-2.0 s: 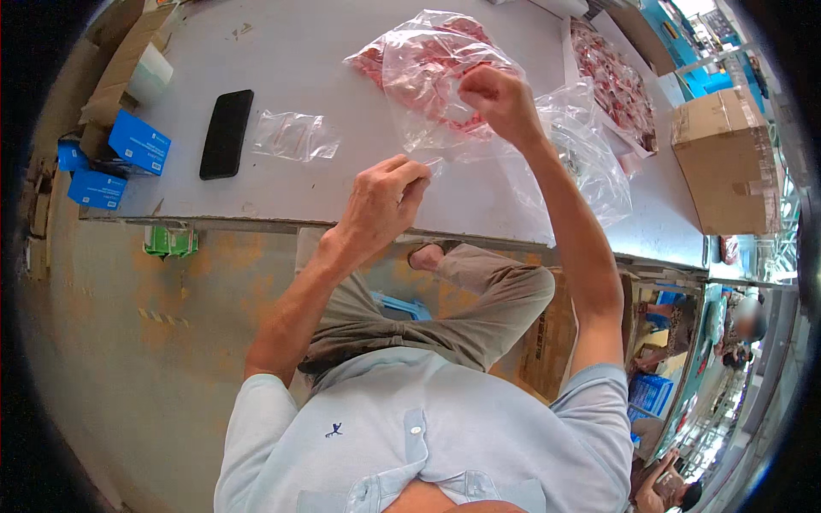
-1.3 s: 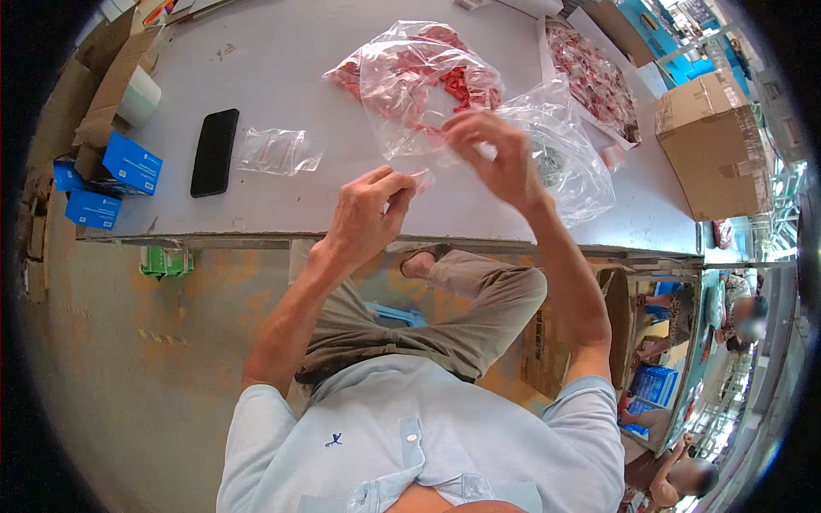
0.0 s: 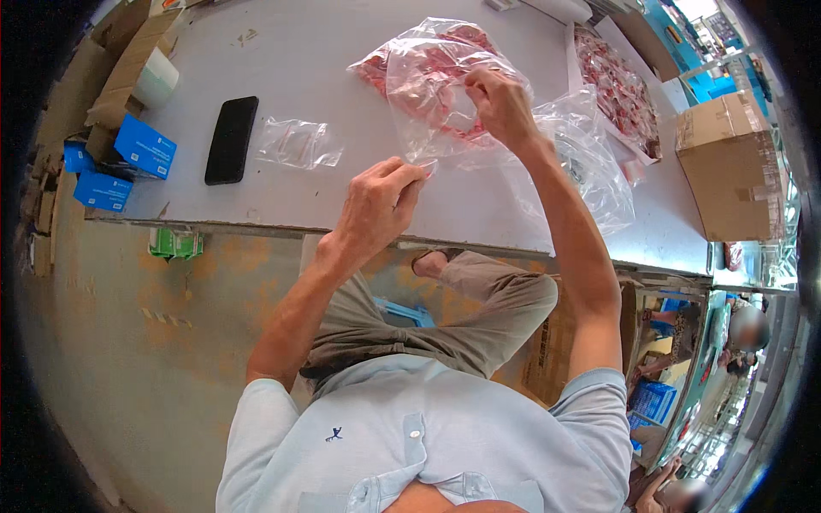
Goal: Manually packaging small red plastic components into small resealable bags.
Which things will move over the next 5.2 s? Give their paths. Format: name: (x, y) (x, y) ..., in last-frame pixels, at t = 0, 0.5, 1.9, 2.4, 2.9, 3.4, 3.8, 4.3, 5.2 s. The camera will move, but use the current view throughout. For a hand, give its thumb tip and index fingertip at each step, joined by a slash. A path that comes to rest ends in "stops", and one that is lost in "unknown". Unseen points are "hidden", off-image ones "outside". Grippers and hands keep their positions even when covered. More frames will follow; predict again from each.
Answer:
small clear resealable bag: (427, 168) (440, 176) (468, 200) (595, 111) hidden hidden hidden hidden hidden
small clear resealable bag: hidden hidden hidden hidden hidden hidden hidden (375, 162) (399, 187)
small red plastic component: hidden (442, 169) (467, 208) (589, 110) hidden hidden hidden hidden hidden
left hand: (420, 180)/(422, 176) (434, 185)/(439, 178) (458, 191)/(460, 188) (426, 207)/(431, 186) (294, 192)/(292, 185) (300, 181)/(295, 161) (336, 187)/(324, 158) (338, 180)/(321, 151) (393, 197)/(382, 202)
right hand: (476, 91)/(474, 84) (453, 170)/(454, 157) (482, 190)/(482, 182) (616, 123)/(610, 116) (500, 170)/(499, 164) (357, 163)/(349, 152) (365, 164)/(359, 158) (399, 159)/(396, 155) (419, 196)/(423, 187)

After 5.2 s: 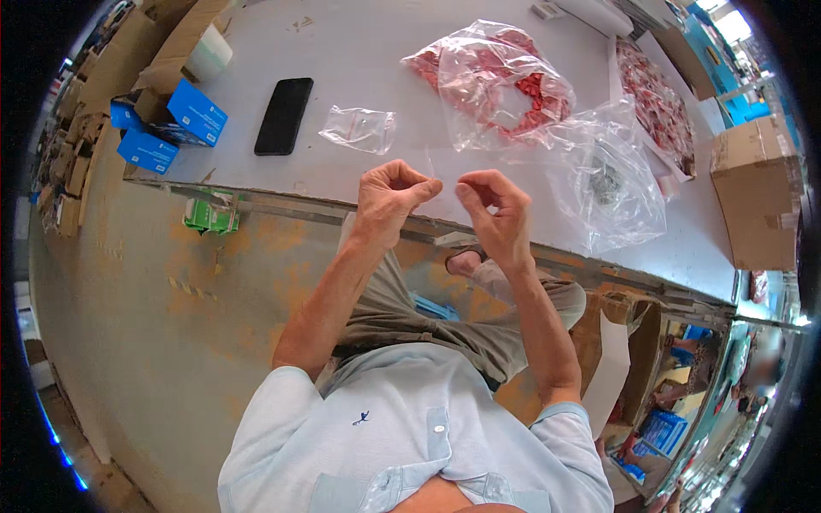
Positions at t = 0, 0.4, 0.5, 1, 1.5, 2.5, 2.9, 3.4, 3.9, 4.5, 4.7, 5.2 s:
small clear resealable bag: (444, 174) (455, 182) (460, 186) (471, 185) (478, 185) (503, 202) (511, 211) (517, 210) (531, 206) (542, 201) stops
small metal screw: hidden hidden hidden hidden hidden hidden hidden hidden hidden (586, 198) (561, 193) hidden
left hand: (437, 184)/(426, 187) (458, 197)/(446, 195) (462, 199)/(453, 196) (465, 188)/(465, 192) (473, 184)/(473, 187) (489, 207)/(502, 202) (496, 217)/(499, 211) (503, 215)/(508, 209) (522, 211)/(526, 206) (531, 209)/(537, 205) stops
right hand: (462, 184)/(466, 177) (461, 188)/(456, 188) (466, 188)/(459, 192) (476, 188)/(474, 189) (489, 183)/(482, 186) (518, 198)/(515, 200) (601, 193)/(598, 189) (584, 161)/(588, 156) (602, 174)/(598, 172) (586, 204)/(579, 200) (562, 200)/(557, 196) (552, 201)/(550, 193)

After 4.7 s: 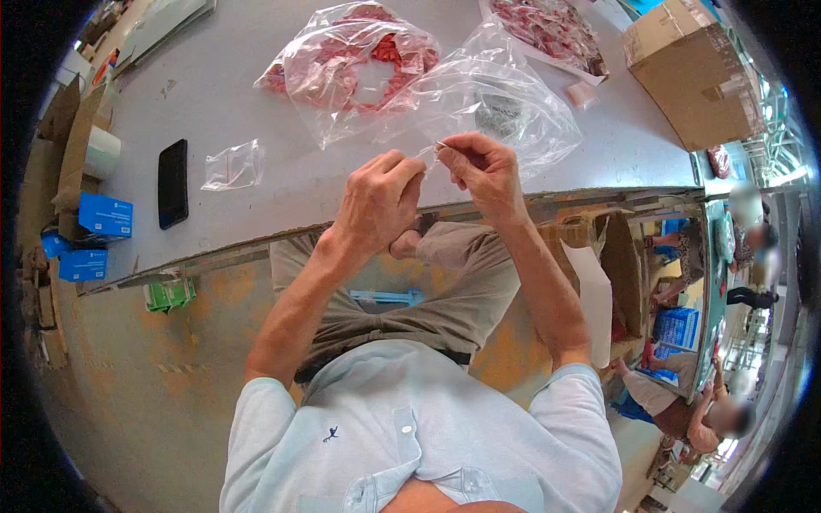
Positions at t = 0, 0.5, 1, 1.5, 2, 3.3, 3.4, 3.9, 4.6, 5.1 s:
small clear resealable bag: (423, 158) (420, 158) (389, 141) (343, 151) (343, 146) (328, 145) (329, 136) (338, 135) (353, 137) (345, 166)
left hand: (415, 174)/(421, 167) (409, 172)/(417, 165) (368, 154)/(372, 147) (337, 160)/(338, 153) (342, 160)/(344, 153) (331, 168)/(336, 163) (335, 168)/(339, 163) (334, 161)/(332, 157) (357, 167)/(358, 160) (320, 165)/(319, 144)
right hand: (444, 152)/(440, 149) (434, 157)/(429, 150) (406, 71)/(398, 66) (365, 86)/(358, 76) (377, 83)/(382, 80) (358, 101)/(354, 98) (366, 92)/(364, 90) (365, 95)/(362, 88) (370, 137)/(374, 127) (361, 146)/(358, 147)

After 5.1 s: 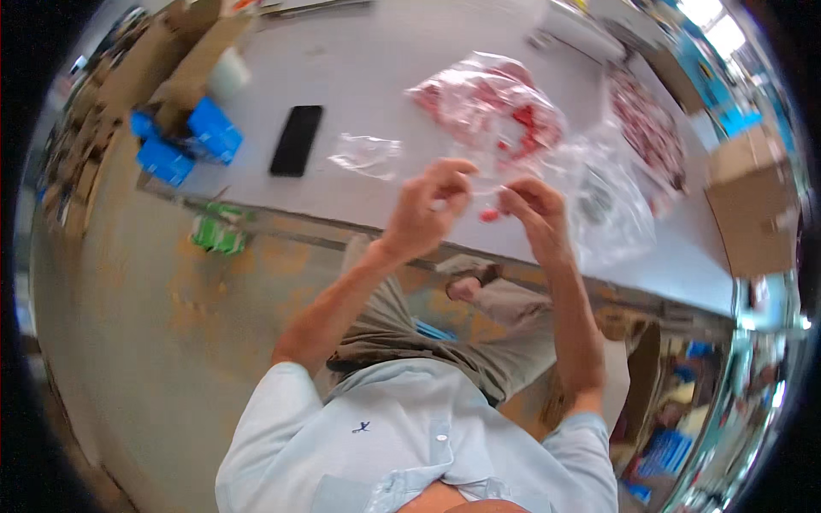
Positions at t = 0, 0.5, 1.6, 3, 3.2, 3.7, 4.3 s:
small clear resealable bag: (488, 205) (490, 225) (541, 268) (547, 317) (529, 322) (519, 299) (535, 280)
left hand: (470, 194)/(475, 177) (478, 209)/(478, 209) (529, 250)/(530, 245) (541, 303)/(542, 301) (532, 306)/(536, 303) (517, 287)/(522, 284) (536, 269)/(535, 264)
right hand: (505, 195)/(501, 195) (501, 217)/(498, 213) (558, 271)/(556, 270) (560, 323)/(558, 309) (547, 322)/(549, 312) (532, 305)/(533, 297) (544, 281)/(543, 271)

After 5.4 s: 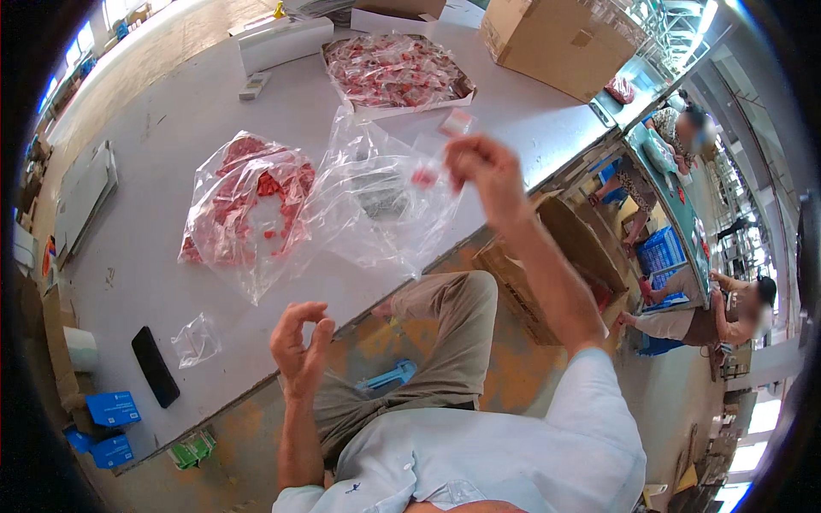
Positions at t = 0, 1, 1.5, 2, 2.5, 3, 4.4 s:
small clear resealable bag: (430, 177) (436, 99) hidden hidden hidden hidden hidden
left hand: (329, 321)/(321, 308) (315, 326)/(313, 322) (316, 324)/(314, 319) (320, 322)/(318, 319) (321, 321)/(320, 317) (321, 326)/(319, 322) (328, 329)/(320, 330)
right hand: (453, 154)/(446, 147) (440, 101)/(445, 98) (446, 88)/(446, 81) (407, 103)/(401, 99) (406, 84)/(404, 75) (364, 91)/(370, 68) (287, 171)/(277, 167)

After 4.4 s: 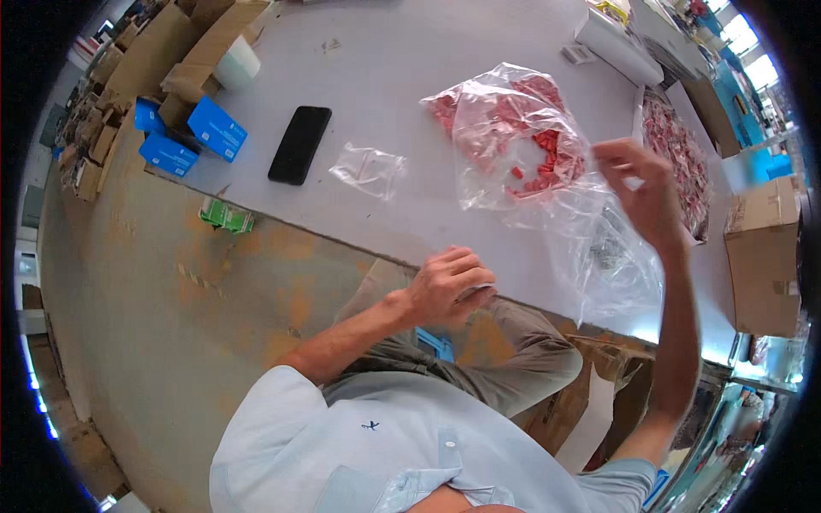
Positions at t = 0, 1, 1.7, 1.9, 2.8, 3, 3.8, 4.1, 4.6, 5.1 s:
small clear resealable bag: hidden (394, 175) (415, 206) (430, 232) (483, 256) (497, 252) (487, 276) (489, 267) (489, 275) (496, 265)
left hand: (486, 285)/(484, 281) (360, 200)/(360, 188) (392, 218)/(387, 200) (414, 235)/(415, 227) (474, 268)/(472, 263) (478, 267)/(478, 262) (479, 275)/(481, 270) (478, 269)/(472, 269) (485, 275)/(484, 272) (486, 270)/(486, 266)
right hand: (600, 163)/(595, 151) (401, 170)/(412, 170) (436, 216)/(437, 218) (447, 239)/(451, 241) (487, 263)/(484, 262) (491, 267)/(486, 268) (496, 266)/(493, 268) (499, 271)/(497, 272) stops

